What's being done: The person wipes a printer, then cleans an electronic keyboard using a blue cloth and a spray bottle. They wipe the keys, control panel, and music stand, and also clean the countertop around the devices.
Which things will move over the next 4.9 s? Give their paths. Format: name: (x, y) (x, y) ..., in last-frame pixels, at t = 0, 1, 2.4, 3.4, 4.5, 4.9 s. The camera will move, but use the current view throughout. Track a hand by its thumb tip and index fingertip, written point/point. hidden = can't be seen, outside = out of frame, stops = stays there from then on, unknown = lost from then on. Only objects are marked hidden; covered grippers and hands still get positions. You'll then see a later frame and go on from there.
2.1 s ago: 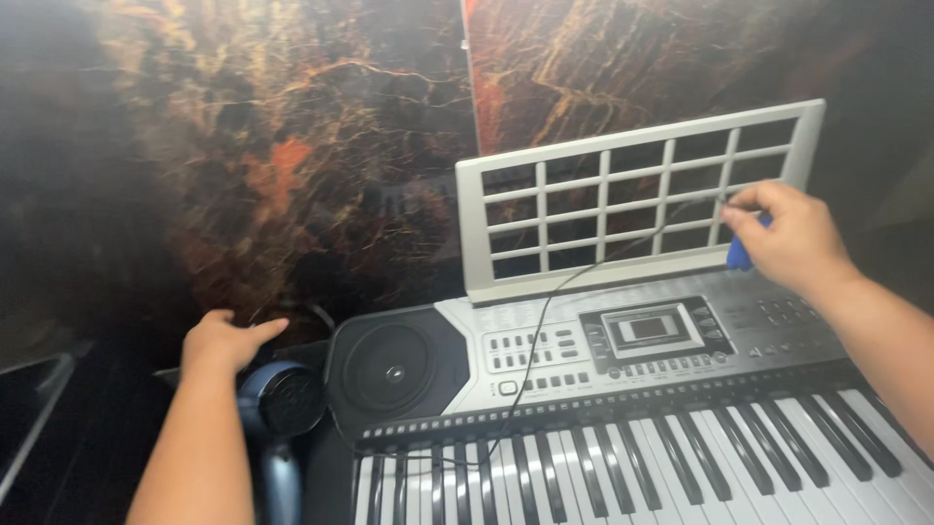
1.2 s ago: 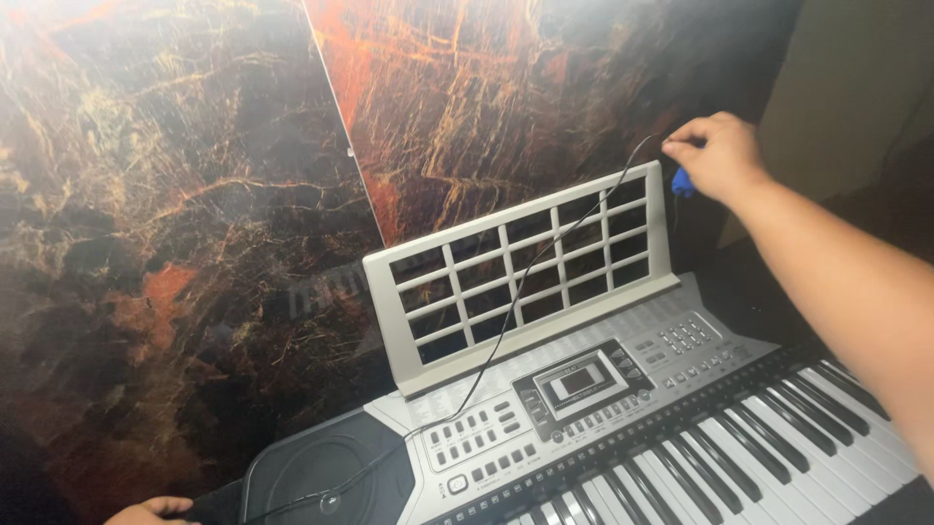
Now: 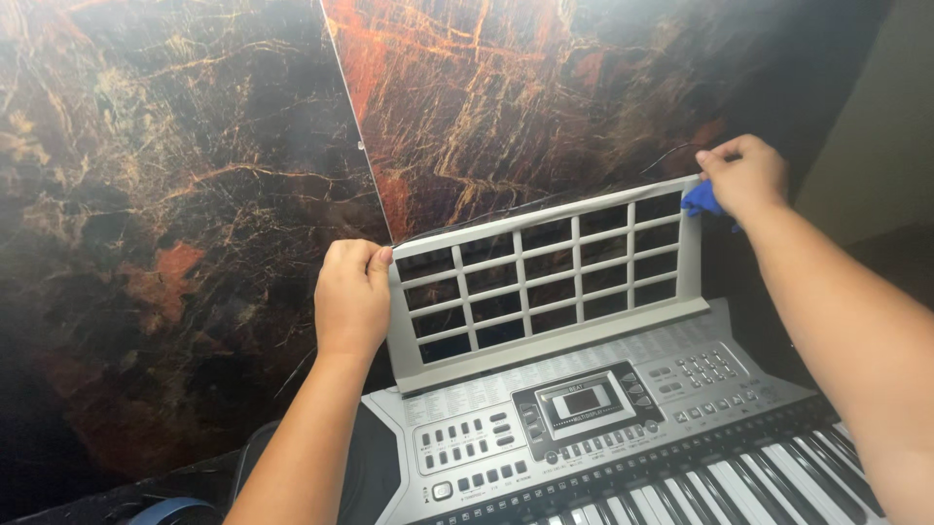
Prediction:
blue cloth: (702, 200) (723, 208) (820, 439) (771, 407) (812, 392) (770, 366)
thin black cable: (474, 222) (431, 216) hidden (463, 358) stops
left hand: (387, 252)/(381, 261) (352, 250)/(361, 266) (794, 426)/(749, 388) (770, 373)/(752, 373) (771, 393)/(738, 323) (714, 360)/(713, 351)
right hand: (702, 155)/(713, 159) (679, 180)/(703, 181) (849, 394)/(803, 392) (792, 370)/(782, 361) (762, 354)/(749, 346) (816, 322)/(798, 312)

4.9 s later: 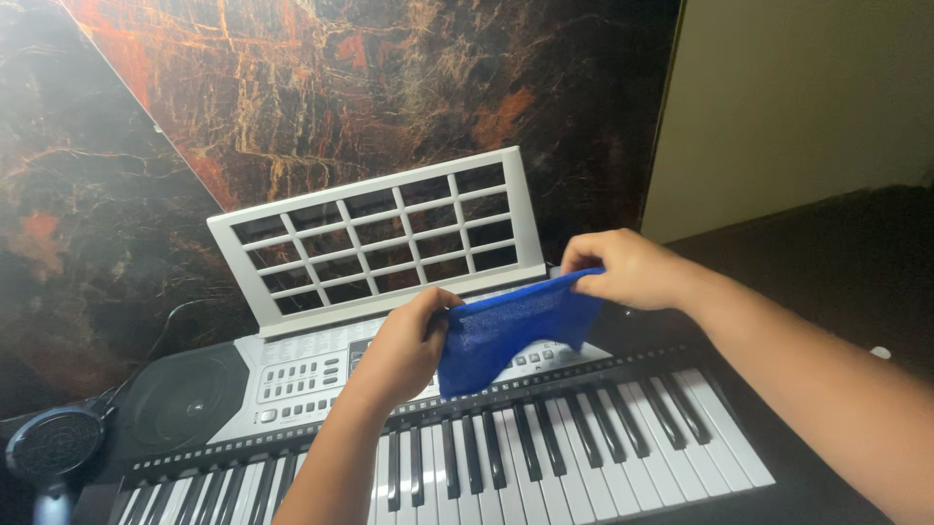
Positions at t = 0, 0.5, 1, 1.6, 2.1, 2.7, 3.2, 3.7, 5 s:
blue cloth: (514, 330) (526, 355) (524, 348) (534, 331) (566, 335) (540, 332) (554, 329) (580, 342) (587, 338)
white spray bottle: (880, 354) (880, 354) (880, 354) (880, 354) (880, 354) (880, 354) (880, 354) (880, 354) (649, 347)
left hand: (446, 322)/(459, 315) (457, 322)/(455, 325) (475, 343)/(463, 341) (513, 350)/(513, 331) (533, 355)/(539, 335) (519, 323)/(533, 329) (487, 294)/(497, 302) (553, 316)/(577, 321) (582, 360)/(591, 324)
right hand: (573, 289)/(565, 279) (555, 282)/(558, 284) (574, 323)/(582, 315) (571, 284)/(571, 284) (590, 248)/(589, 247) (538, 301)/(537, 277) (561, 297)/(555, 285) (638, 322)/(636, 293) (630, 343)/(618, 322)

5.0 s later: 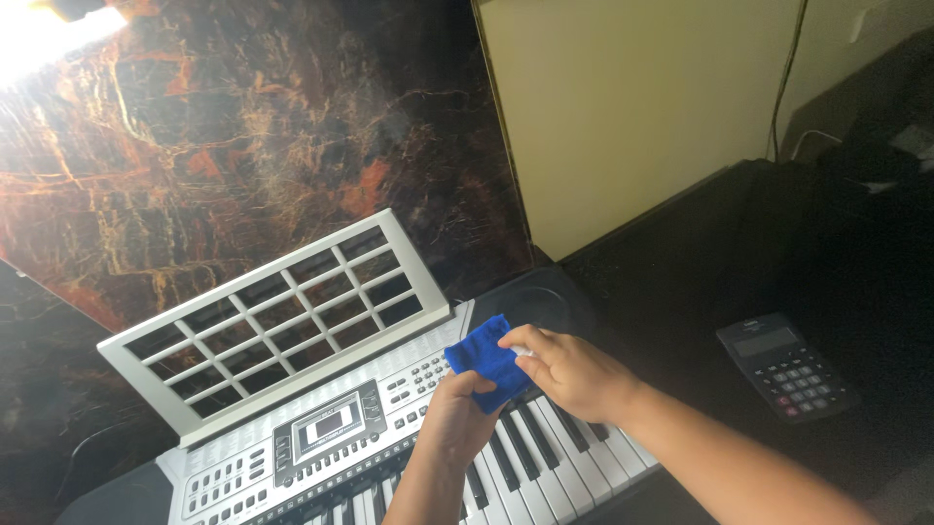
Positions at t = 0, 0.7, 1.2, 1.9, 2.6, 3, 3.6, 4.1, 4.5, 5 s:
blue cloth: (490, 362) (492, 362) (485, 364) (396, 381) (362, 370) (409, 192) (137, 332) (273, 263) (122, 340) (138, 367)
white spray bottle: (531, 360) (543, 343) (667, 304) (685, 337) (685, 337) hidden hidden hidden hidden hidden
left hand: (487, 384)/(494, 346) (484, 389)/(491, 341) (468, 369)/(481, 349) (358, 372)/(387, 355) (269, 377)/(264, 359) (137, 400)/(126, 377) (141, 394)/(147, 369) (139, 405)/(150, 371) (103, 392)/(136, 373) (88, 400)/(117, 380)
right hand: (519, 359)/(508, 342) (531, 340)/(521, 320) (656, 281)/(668, 254) (686, 305)/(726, 276) (377, 342)/(359, 348) (402, 206)/(415, 183) (111, 372)/(106, 329) (247, 290)/(253, 250) (121, 386)/(93, 349) (167, 400)/(133, 383)

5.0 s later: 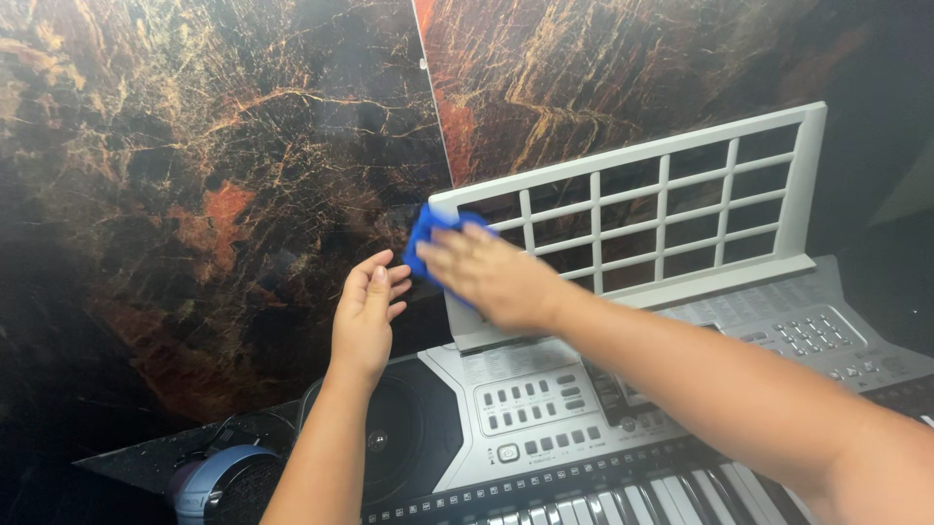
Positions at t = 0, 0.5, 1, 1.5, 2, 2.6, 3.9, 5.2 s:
blue cloth: (442, 245) (500, 298) (568, 286) (541, 194) (539, 220) (499, 295) (622, 169) (723, 185)
left hand: (380, 271)/(391, 256) (402, 276)/(407, 262) (428, 281)/(425, 261) (430, 278)/(431, 232) (422, 289)/(424, 245) (432, 292)/(433, 249) (461, 275)/(457, 225) (480, 281)/(473, 217)
right hand: (470, 292)/(432, 263) (533, 336)/(498, 317) (592, 264)/(569, 268) (492, 232)/(517, 178) (532, 269)/(519, 223) (525, 327)/(499, 302) (591, 202)/(599, 156) (722, 239)/(707, 203)

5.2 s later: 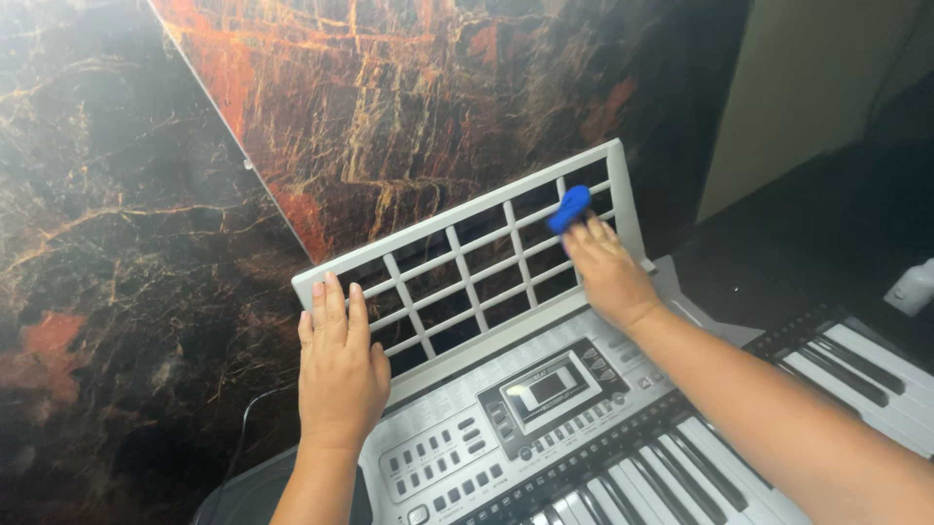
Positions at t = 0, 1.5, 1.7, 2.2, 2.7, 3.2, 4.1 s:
blue cloth: (572, 213) (623, 271) (568, 303) (409, 383) (552, 309) (686, 276) (525, 358)
left hand: (373, 346)/(351, 286) (386, 401)/(361, 338) (362, 440)/(334, 378) (339, 457)/(319, 395) (356, 439)/(342, 381) (350, 452)/(330, 397) (369, 437)/(344, 377)
right hand: (584, 258)/(564, 231) (618, 306)/(599, 286) (562, 336)/(545, 315) (386, 429)/(381, 403) (566, 323)/(557, 331) (664, 291)/(668, 287) (532, 382)/(513, 373)

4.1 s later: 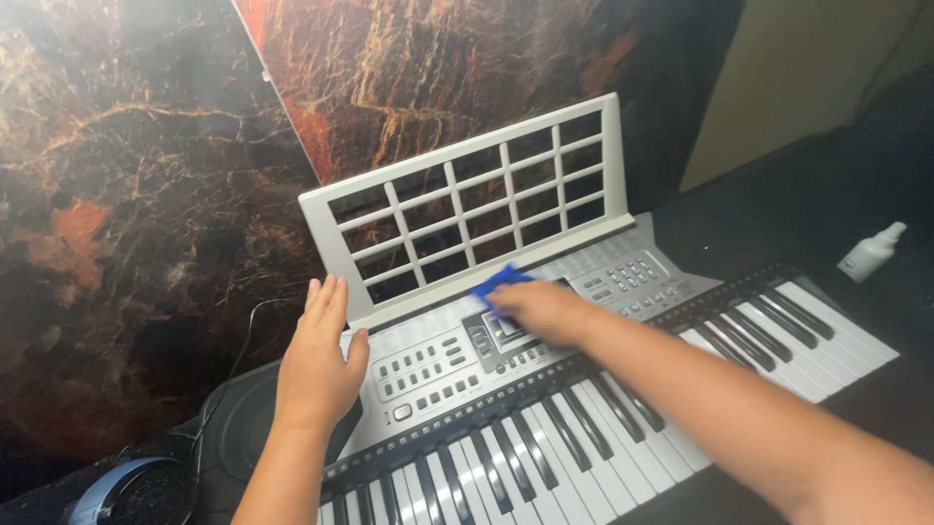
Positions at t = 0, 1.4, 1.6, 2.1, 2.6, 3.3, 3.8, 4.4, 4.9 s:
blue cloth: (504, 289) (683, 283) (711, 273) (687, 267) (703, 264) (703, 273) (701, 293) (644, 324) (602, 361)
white spray bottle: (870, 254) (870, 254) (876, 264) (837, 231) (779, 255) (834, 221) (827, 259) (846, 275) (901, 334)
left hand: (361, 331)/(341, 278) (672, 262)/(670, 262) (692, 253)/(689, 246) (684, 245)/(678, 236) (678, 229)/(687, 225) (681, 237)/(686, 236) (679, 257)/(682, 253) (617, 292)/(626, 283) (570, 325)/(587, 316)
right hand: (508, 309)/(492, 302) (810, 229)/(813, 210) (866, 255)/(922, 218) (848, 230)/(853, 165) (777, 268)/(753, 226) (813, 223)/(832, 172) (810, 258)/(827, 240) (826, 278)/(833, 257) (877, 331)/(889, 309)

